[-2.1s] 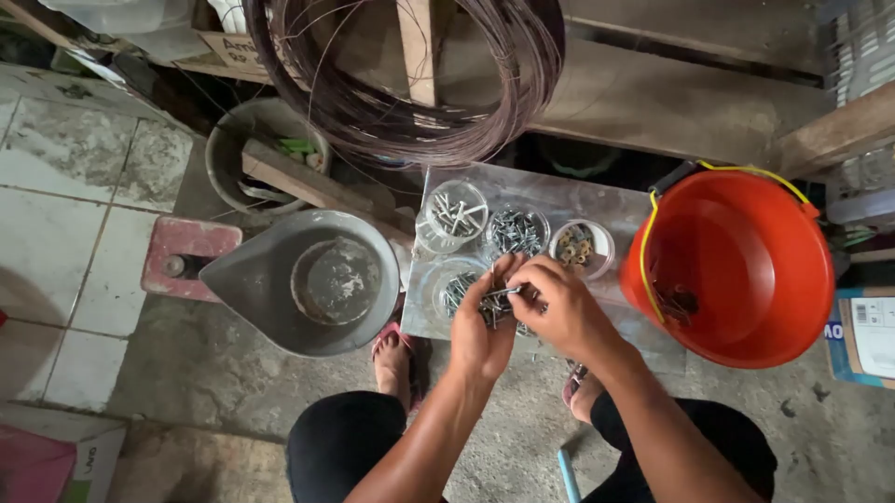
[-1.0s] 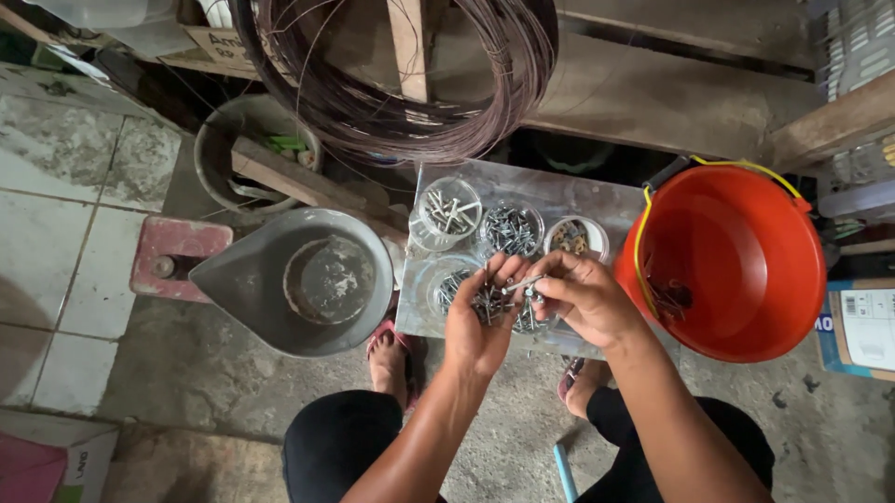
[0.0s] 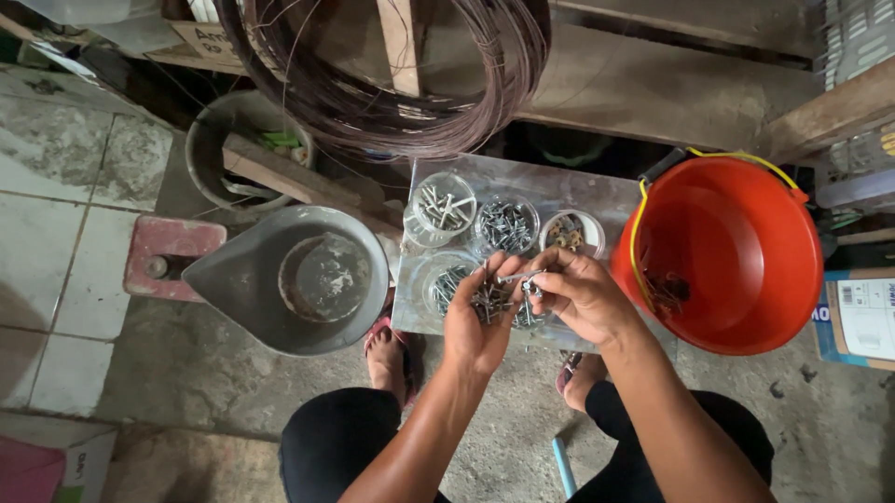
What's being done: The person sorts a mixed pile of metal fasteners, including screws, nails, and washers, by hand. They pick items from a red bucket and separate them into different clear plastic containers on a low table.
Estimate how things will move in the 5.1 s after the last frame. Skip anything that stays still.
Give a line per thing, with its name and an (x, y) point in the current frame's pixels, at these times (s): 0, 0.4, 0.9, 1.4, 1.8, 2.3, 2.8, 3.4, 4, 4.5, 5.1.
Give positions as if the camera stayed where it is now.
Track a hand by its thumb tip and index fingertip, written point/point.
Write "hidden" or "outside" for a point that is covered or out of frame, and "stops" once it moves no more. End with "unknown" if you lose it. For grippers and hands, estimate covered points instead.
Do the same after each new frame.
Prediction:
handful of mixed screws and nails: (489, 298) (490, 298) (490, 298) (466, 290) (467, 293) (478, 296) (478, 288) (483, 294) (500, 305) (472, 290) (455, 291)
small silver screws: (531, 284) (535, 285) (538, 285) (548, 252) (507, 225) hidden hidden hidden hidden hidden hidden
long silver nail: hidden hidden (513, 280) (486, 269) (489, 268) (528, 271) (526, 296) hidden hidden hidden hidden
thin metal nail: hidden hidden hidden hidden hidden hidden hidden (503, 292) (511, 288) (573, 245) (547, 232)
left hand: (481, 270)/(501, 255) (481, 273)/(501, 258) (482, 273)/(499, 258) (453, 267)/(468, 248) (455, 269)/(472, 251) (469, 266)/(489, 250) (465, 259)/(485, 238) (473, 271)/(498, 238) (496, 287)/(520, 262) (438, 265)/(480, 239) (420, 267)/(461, 239)
right hand: (536, 279)/(532, 270) (540, 282)/(536, 273) (542, 281)/(538, 271) (551, 242)/(551, 232) (527, 222)/(527, 203) (548, 265)/(543, 259) (531, 286)/(526, 277) (517, 288)/(517, 276) (517, 283)/(516, 273) (578, 242)/(572, 231) (548, 253)/(533, 209)

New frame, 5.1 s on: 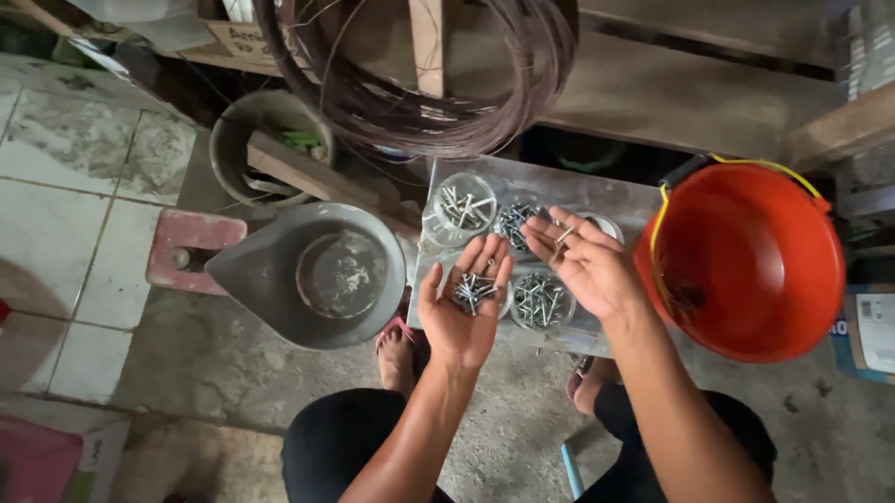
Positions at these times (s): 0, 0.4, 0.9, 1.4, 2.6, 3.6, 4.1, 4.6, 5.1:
handful of mixed screws and nails: (473, 291) (475, 291) (498, 294) (506, 292) (510, 287) (515, 292) (513, 288) stops
thin metal nail: (565, 235) (532, 302) hidden hidden hidden hidden hidden hidden hidden
small bunch of nuts and washers: hidden hidden hidden hidden hidden (553, 289) (569, 271) hidden hidden
left hand: (439, 265)/(480, 240) (439, 266)/(482, 240) (465, 266)/(516, 241) (490, 267)/(530, 242) stops
right hand: (565, 256)/(551, 212) (543, 315)/(532, 308) (511, 308)/(504, 285) (521, 294)/(515, 283) (513, 314)/(500, 291) (542, 307)/(538, 285) (573, 280)/(550, 253) (509, 313)/(501, 296) (505, 307)/(502, 298)

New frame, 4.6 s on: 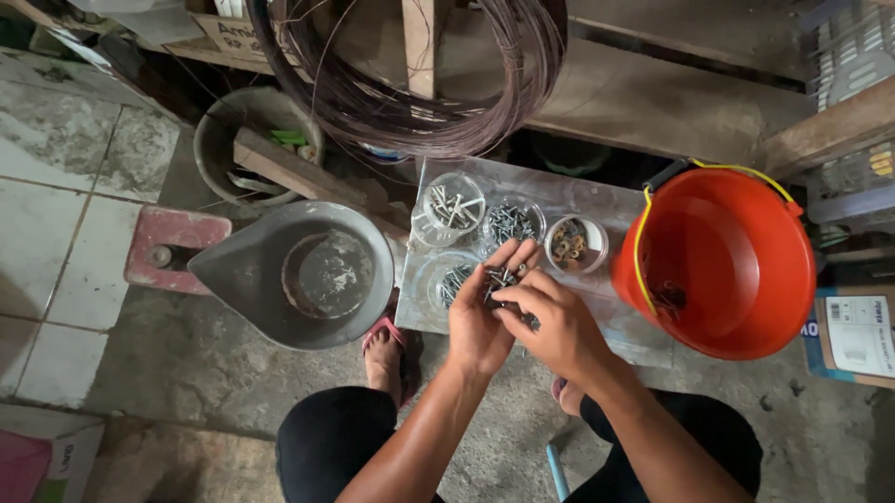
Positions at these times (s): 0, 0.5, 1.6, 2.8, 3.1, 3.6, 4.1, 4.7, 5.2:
small bunch of nuts and washers: hidden hidden (541, 309) (545, 281) (544, 285) (557, 292) (551, 293) (566, 277) (554, 287)
right hand: (496, 309)/(489, 293) (493, 303)/(490, 294) (510, 302)/(509, 286) (549, 278)/(540, 273) (552, 281)/(542, 276) (522, 296)/(519, 276) (523, 279)/(522, 272) (538, 268)/(536, 255) (526, 276)/(525, 259)

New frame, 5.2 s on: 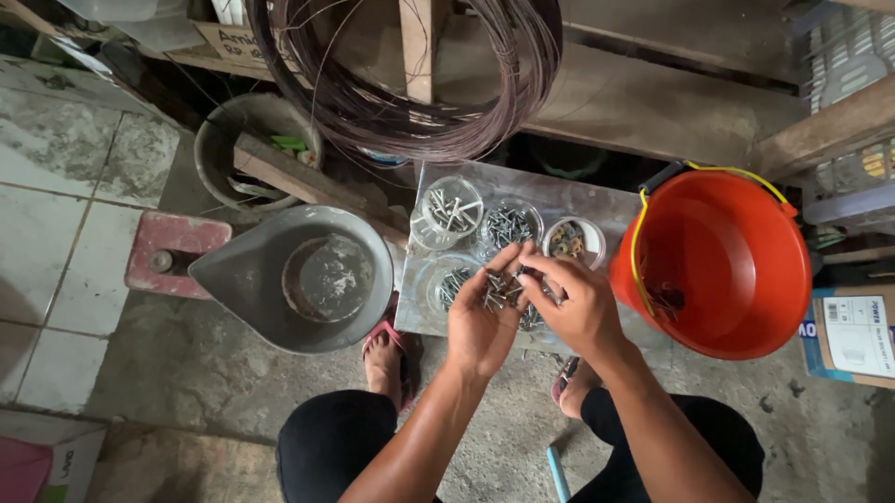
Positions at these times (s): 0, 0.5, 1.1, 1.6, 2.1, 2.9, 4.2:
small bunch of nuts and washers: (551, 289) (566, 274) hidden hidden (570, 278) (571, 251) (577, 245)
left hand: (483, 271)/(514, 246) (487, 269)/(518, 246) (492, 283)/(526, 252) (495, 275)/(533, 258) (484, 270)/(520, 250) (470, 265)/(503, 244) (464, 266)/(495, 244)
right hand: (523, 279)/(522, 262) (547, 264)/(539, 263) (503, 295)/(492, 283) (510, 295)/(499, 286) (571, 260)/(560, 254) (577, 268)/(562, 219) (582, 262)/(587, 233)

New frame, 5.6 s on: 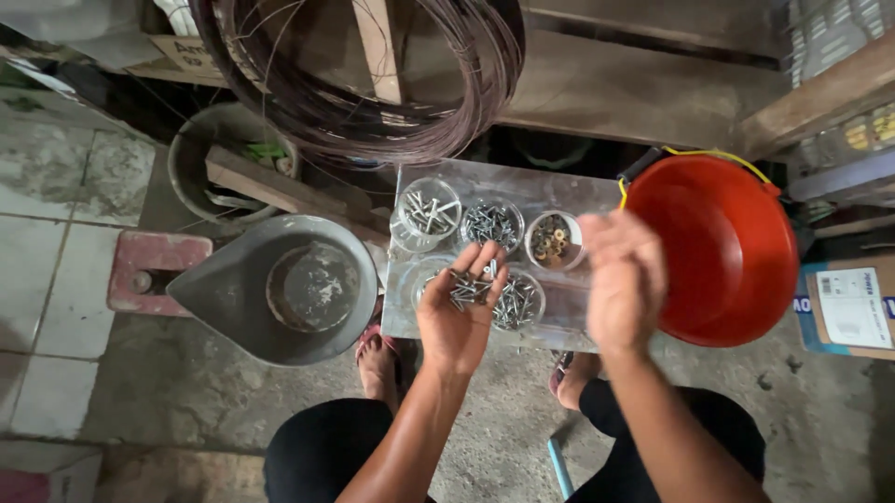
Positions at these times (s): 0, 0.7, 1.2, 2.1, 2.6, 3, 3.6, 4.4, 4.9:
handful of mixed screws and nails: (470, 288) (486, 286) (487, 280) (502, 283) (503, 283) (503, 281) (503, 284) (502, 285) (482, 295)
left hand: (445, 273)/(474, 246) (473, 296)/(490, 242) (468, 290)/(483, 232) (436, 279)/(473, 213) (432, 277)/(470, 208) (434, 288)/(483, 214) (452, 288)/(507, 228) (453, 294)/(495, 216) (442, 291)/(483, 218)
right hand: (615, 255)/(625, 214) (541, 252)/(517, 246) (535, 249)/(506, 232) (567, 244)/(517, 220) (553, 252)/(510, 239) (539, 250)/(500, 238) (543, 244)/(502, 230) (533, 247)/(515, 250) (494, 260)/(468, 261)

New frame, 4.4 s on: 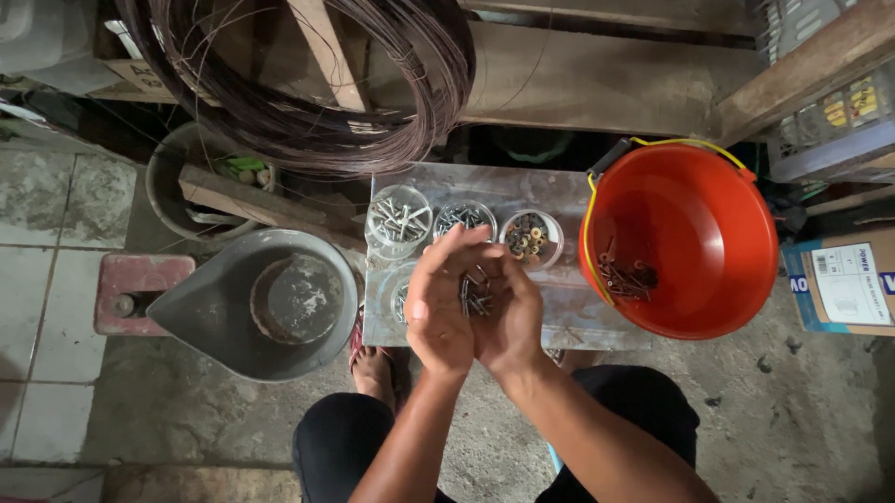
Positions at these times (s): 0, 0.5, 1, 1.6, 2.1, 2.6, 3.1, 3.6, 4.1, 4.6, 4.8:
red bucket with yellow handle: (681, 239) (681, 239) (681, 239) (681, 239) (681, 239) (681, 239) (681, 239) (681, 239) (674, 261) (616, 286) (619, 294)
handful of mixed screws and nails: (474, 293) (462, 301) (513, 273) (499, 234) (497, 223) (469, 236) stops
left hand: (419, 309)/(460, 225) (409, 305)/(449, 227) (327, 299)/(364, 234) (293, 297)/(331, 244) (290, 297)/(334, 247) (298, 294)/(341, 244) (323, 281)/(356, 245) (636, 352)/(619, 348) (648, 324)/(596, 303) (553, 354)/(552, 338) (562, 354)/(562, 335)
right hand: (508, 251)/(489, 256) (472, 266)/(447, 267) (522, 253)/(510, 239) (527, 209)/(495, 201) (532, 199)/(497, 187) (528, 197)/(494, 184) (661, 194)/(647, 174) (708, 295)/(687, 285) (658, 360)/(654, 327) (668, 302)/(668, 256) (628, 309)/(637, 268)

